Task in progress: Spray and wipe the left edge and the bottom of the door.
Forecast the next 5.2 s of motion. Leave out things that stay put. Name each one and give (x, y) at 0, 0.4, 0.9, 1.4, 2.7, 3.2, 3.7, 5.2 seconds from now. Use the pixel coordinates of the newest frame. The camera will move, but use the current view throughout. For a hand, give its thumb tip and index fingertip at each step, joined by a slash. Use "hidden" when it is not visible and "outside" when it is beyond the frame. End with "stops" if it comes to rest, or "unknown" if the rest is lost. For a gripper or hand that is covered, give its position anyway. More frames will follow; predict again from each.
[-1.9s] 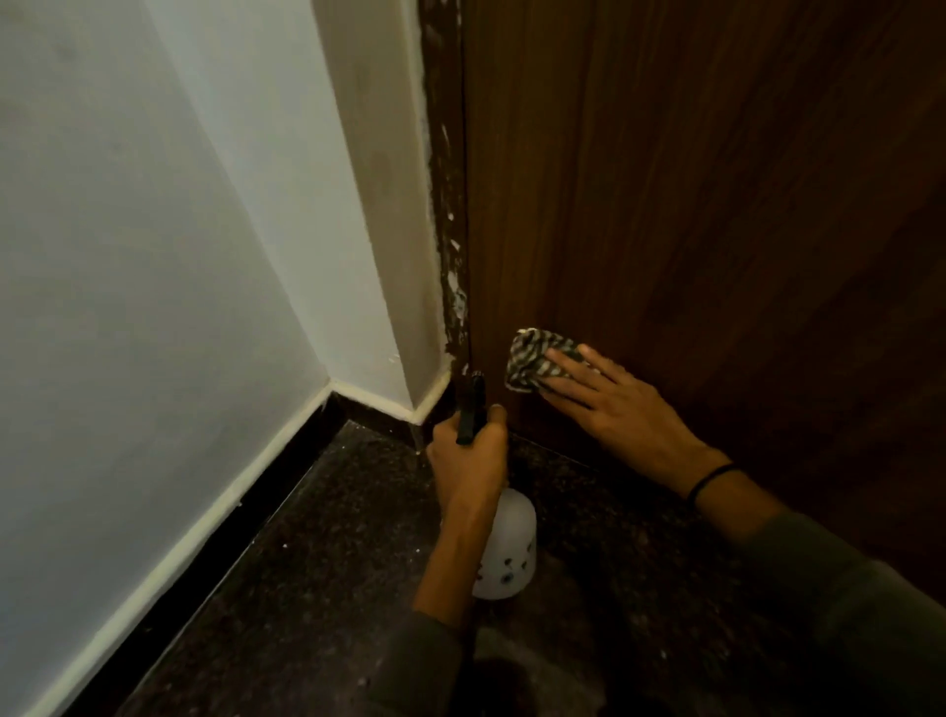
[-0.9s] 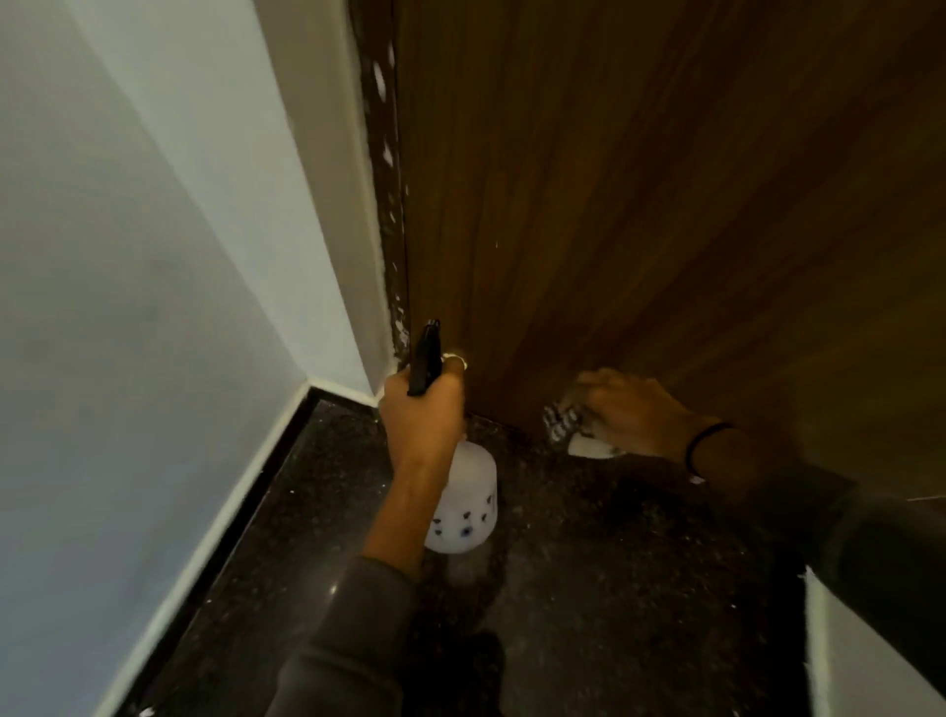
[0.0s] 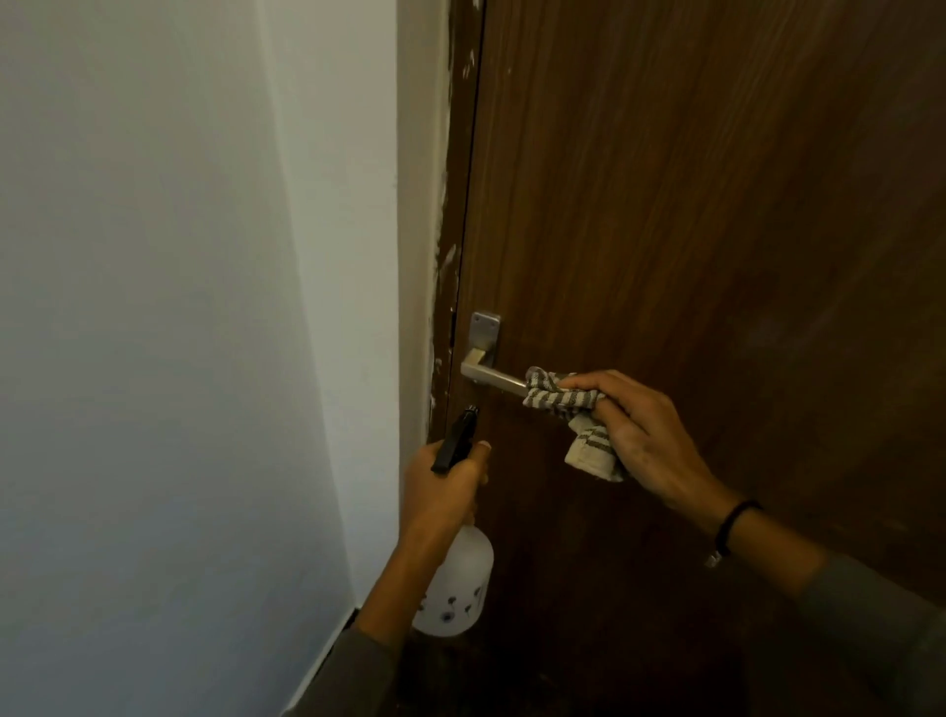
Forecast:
white spray bottle with black nozzle: (457, 559) (413, 493) (392, 449) (391, 437) (376, 412) (370, 410) (363, 407) (360, 409)
striped cloth: (576, 417) (473, 359) (496, 384) (498, 385) (468, 329) (490, 335) (501, 335) (511, 345)
left hand: (484, 443)/(484, 461) (446, 392)/(444, 405) (441, 369)/(431, 385) (440, 354)/(435, 370) (428, 339)/(412, 361) (421, 340)/(409, 359) (416, 329)/(406, 350) (414, 333)/(404, 356)
right hand: (597, 394)/(560, 384) (483, 395)/(454, 359) (518, 441)/(502, 363) (481, 350)/(482, 380) (474, 361)/(471, 330) (489, 348)/(499, 347) (526, 337)/(521, 324) (527, 337)/(516, 327)

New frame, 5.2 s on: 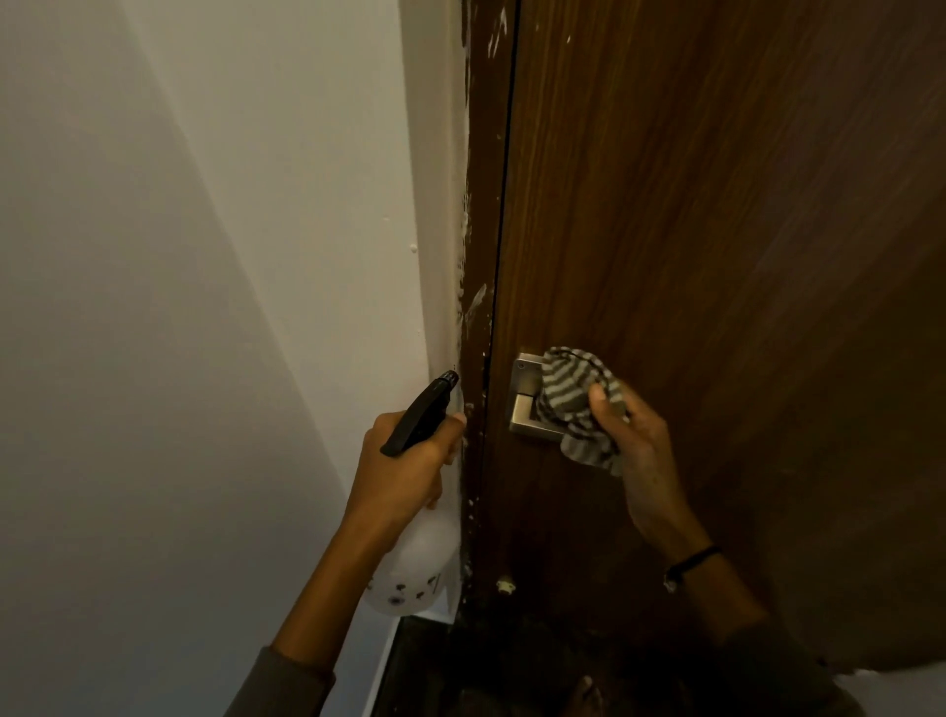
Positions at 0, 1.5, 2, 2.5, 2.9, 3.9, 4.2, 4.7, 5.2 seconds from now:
white spray bottle with black nozzle: (417, 541) (441, 571) (440, 642) outside outside outside outside (396, 612) (416, 533)
striped cloth: (578, 402) (594, 440) (522, 470) (540, 610) outside outside (539, 627) (529, 516) (525, 479)
brown wooden door with metal handle: (717, 333) (717, 333) (751, 351) (886, 462) hidden outside (901, 477) (777, 352) (740, 301)
left hand: (456, 415)/(454, 452) (479, 440)/(475, 479) (488, 492)/(481, 539) (527, 602)/(522, 665) outside outside (456, 563)/(450, 627) (461, 476)/(449, 525) (475, 419)/(466, 458)
right hand: (600, 393)/(579, 376) (534, 427)/(553, 425) (502, 410)/(519, 450) (499, 543)/(527, 572) outside outside (498, 563)/(552, 604) (500, 455)/(548, 505) (503, 420)/(541, 467)

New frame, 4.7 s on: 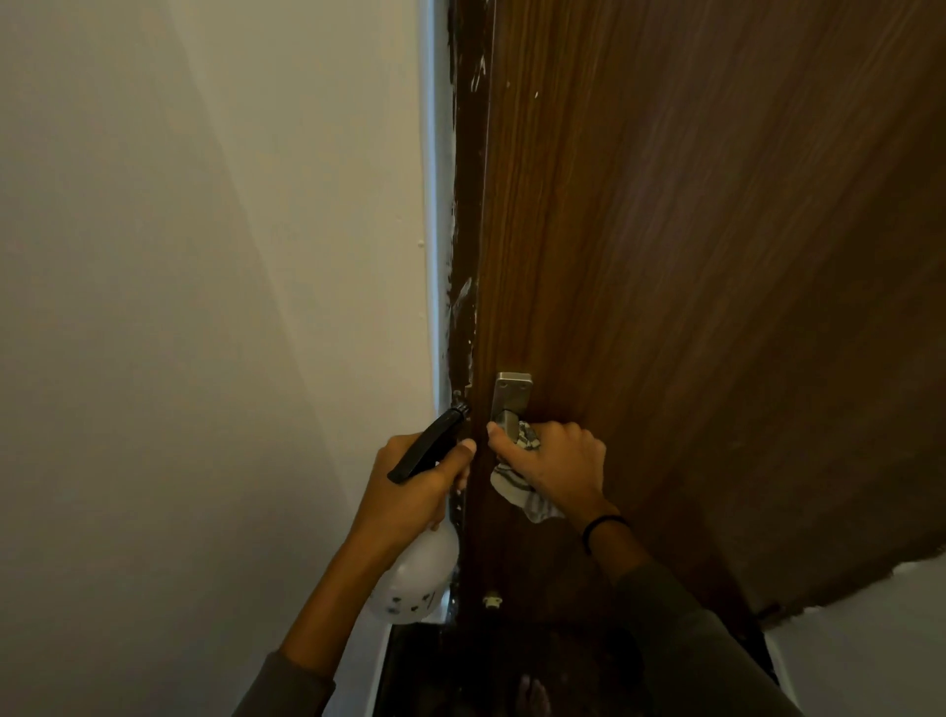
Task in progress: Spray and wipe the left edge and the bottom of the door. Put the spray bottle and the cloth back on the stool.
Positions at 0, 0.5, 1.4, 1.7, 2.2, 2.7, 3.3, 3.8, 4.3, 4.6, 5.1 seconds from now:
white spray bottle with black nozzle: (423, 554) (431, 490) (424, 476) (426, 478) (425, 493) (427, 516) (477, 531) (647, 681) outside outside hidden
striped cloth: (522, 476) (514, 446) (511, 433) (544, 425) (601, 407) (506, 408) (592, 415) (752, 685) outside hidden hidden
brown wooden door with metal handle: (702, 303) (676, 274) (648, 267) (674, 272) (674, 272) (674, 272) (674, 272) (674, 272) (674, 272) (674, 272) hidden
left hand: (466, 437)/(460, 478) (472, 391)/(468, 423) (467, 382)/(459, 415) (468, 381)/(464, 415) (471, 395)/(467, 427) (473, 417)/(468, 447) (530, 441)/(521, 473) (733, 625)/(726, 639) outside unknown
right hand: (492, 426)/(537, 465) (491, 396)/(527, 436) (491, 385)/(529, 425) (484, 402)/(549, 403) (559, 391)/(593, 383) (510, 431)/(495, 384) (581, 431)/(588, 394) (735, 664)/(765, 651) outside unknown

